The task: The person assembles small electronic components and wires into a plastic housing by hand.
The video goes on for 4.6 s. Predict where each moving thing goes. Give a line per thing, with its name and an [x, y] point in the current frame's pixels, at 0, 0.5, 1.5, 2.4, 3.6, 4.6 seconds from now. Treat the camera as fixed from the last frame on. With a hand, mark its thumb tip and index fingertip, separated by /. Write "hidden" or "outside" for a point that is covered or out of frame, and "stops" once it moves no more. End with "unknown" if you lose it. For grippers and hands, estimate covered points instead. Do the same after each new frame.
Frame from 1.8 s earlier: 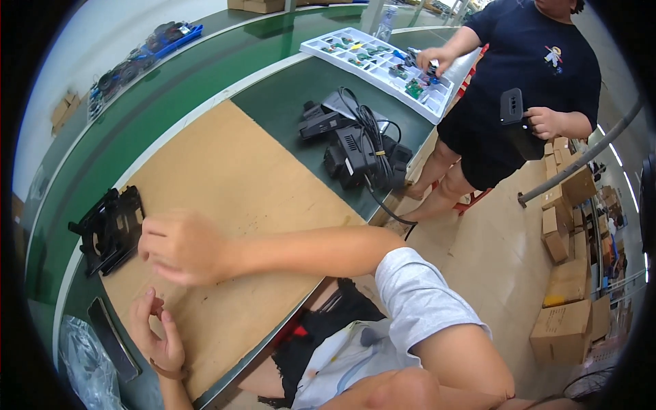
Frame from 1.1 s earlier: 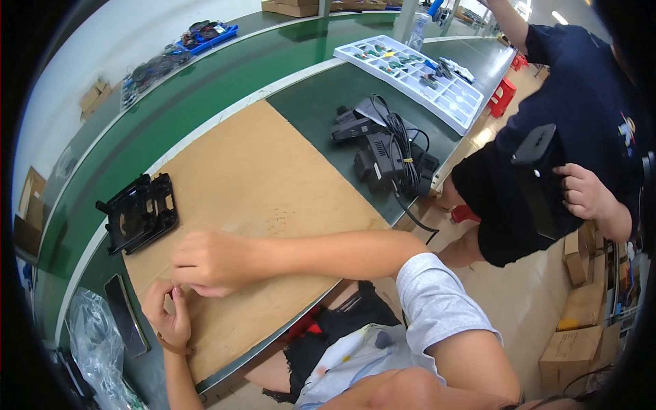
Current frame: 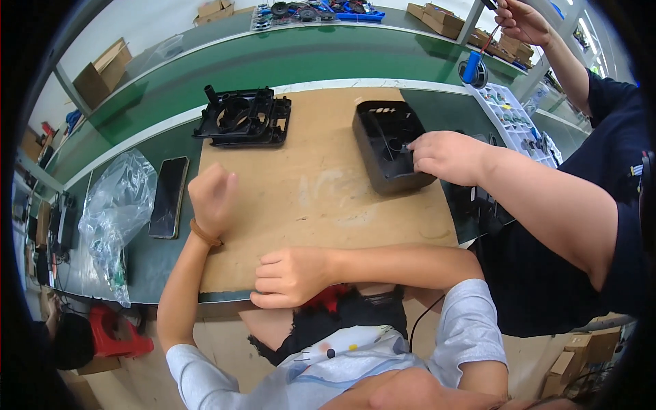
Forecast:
left hand: [233, 174]/[221, 188] [236, 178]/[225, 191] [235, 180]/[224, 197] [236, 181]/[226, 197] stops
right hand: [269, 296]/[262, 292] [268, 298]/[261, 294] [260, 294]/[261, 286] [263, 289]/[264, 280] stops

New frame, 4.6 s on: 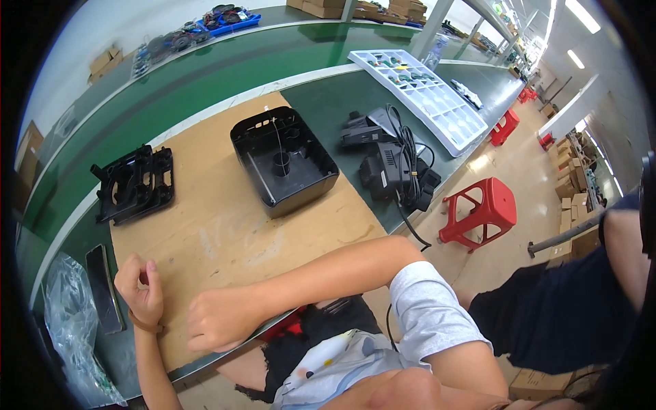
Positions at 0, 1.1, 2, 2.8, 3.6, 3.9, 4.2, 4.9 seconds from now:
black plastic housing box: [283, 160] [283, 160] [283, 160] [251, 167] [213, 205] [217, 202] [217, 200] [215, 196]
thin black wire with white connector: [278, 135] [278, 135] [278, 135] [278, 135] [204, 178] [254, 138] [265, 132] [187, 184]
left hand: [150, 260]/[146, 278] [169, 257]/[166, 265] [180, 267]/[179, 264] [158, 257]/[153, 239] [193, 273]/[190, 243] [190, 273]/[189, 244] [189, 273]/[188, 244] [194, 280]/[193, 248]
right hand: [215, 349]/[209, 338] [184, 263]/[170, 249] [190, 270]/[174, 263] [207, 221]/[196, 196] [202, 182]/[205, 186] [242, 95]/[224, 131] [267, 74]/[240, 99] [242, 98]/[244, 76]

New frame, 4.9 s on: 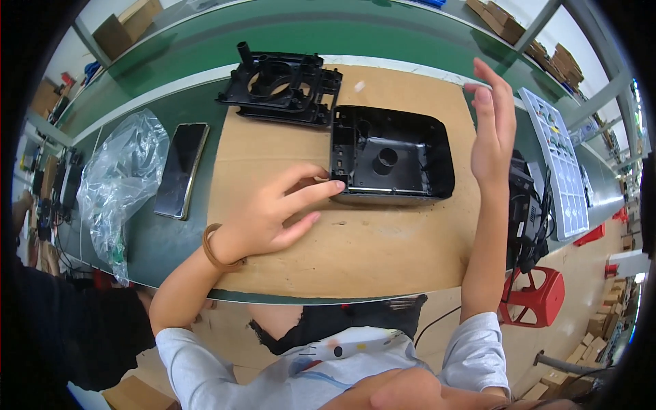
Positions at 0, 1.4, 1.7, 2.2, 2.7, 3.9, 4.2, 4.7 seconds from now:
black plastic housing box: [392, 153] [390, 175] [388, 165] [392, 161] [380, 154] [423, 148] [452, 128] [449, 145]
thin black wire with white connector: [367, 123] [339, 193] [347, 182] [350, 169] stops
left hand: [311, 217]/[338, 188] [313, 221]/[317, 218] [314, 217]/[325, 210] [309, 210]/[313, 205] [307, 202]/[308, 200] [305, 204]/[308, 199] [292, 199]/[297, 195] [276, 186]/[277, 191]
right hand: [479, 89]/[477, 67] [428, 134]/[423, 128] [423, 125]/[417, 114] [464, 110]/[455, 102] [386, 203]/[400, 184] [435, 191]/[451, 182] [395, 144]/[410, 135] [300, 217]/[299, 198]

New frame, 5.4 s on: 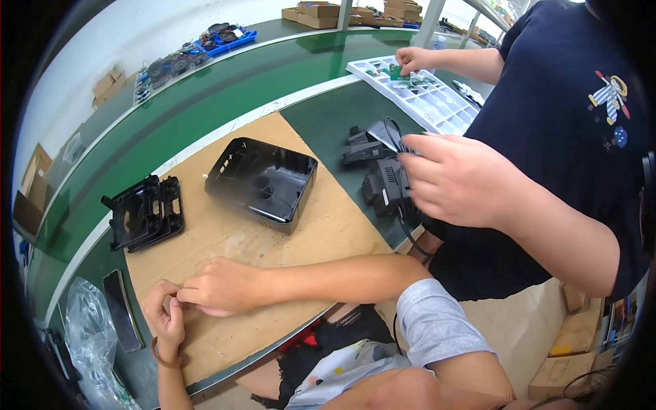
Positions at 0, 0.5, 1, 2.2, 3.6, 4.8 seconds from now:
left hand: [175, 297]/[178, 296] [183, 304]/[185, 298] [194, 312]/[189, 302] [186, 305]/[184, 301] stops
right hand: [202, 305]/[192, 298] [205, 319]/[202, 312] [207, 328]/[208, 319] [218, 334]/[216, 324] stops

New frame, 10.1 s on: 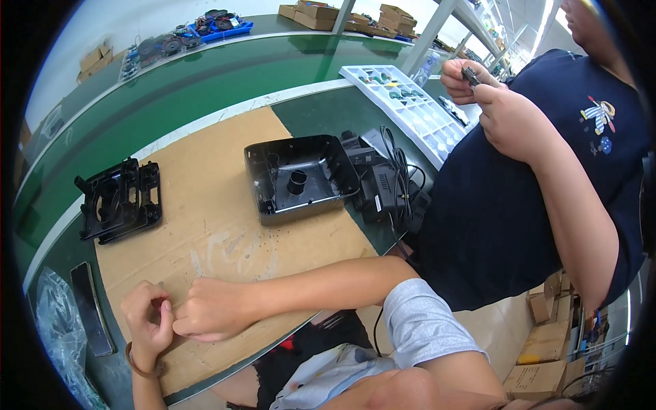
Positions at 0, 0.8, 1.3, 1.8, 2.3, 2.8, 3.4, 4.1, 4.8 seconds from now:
right hand: [194, 336]/[200, 328] [189, 334]/[187, 323] [190, 332]/[190, 322] stops

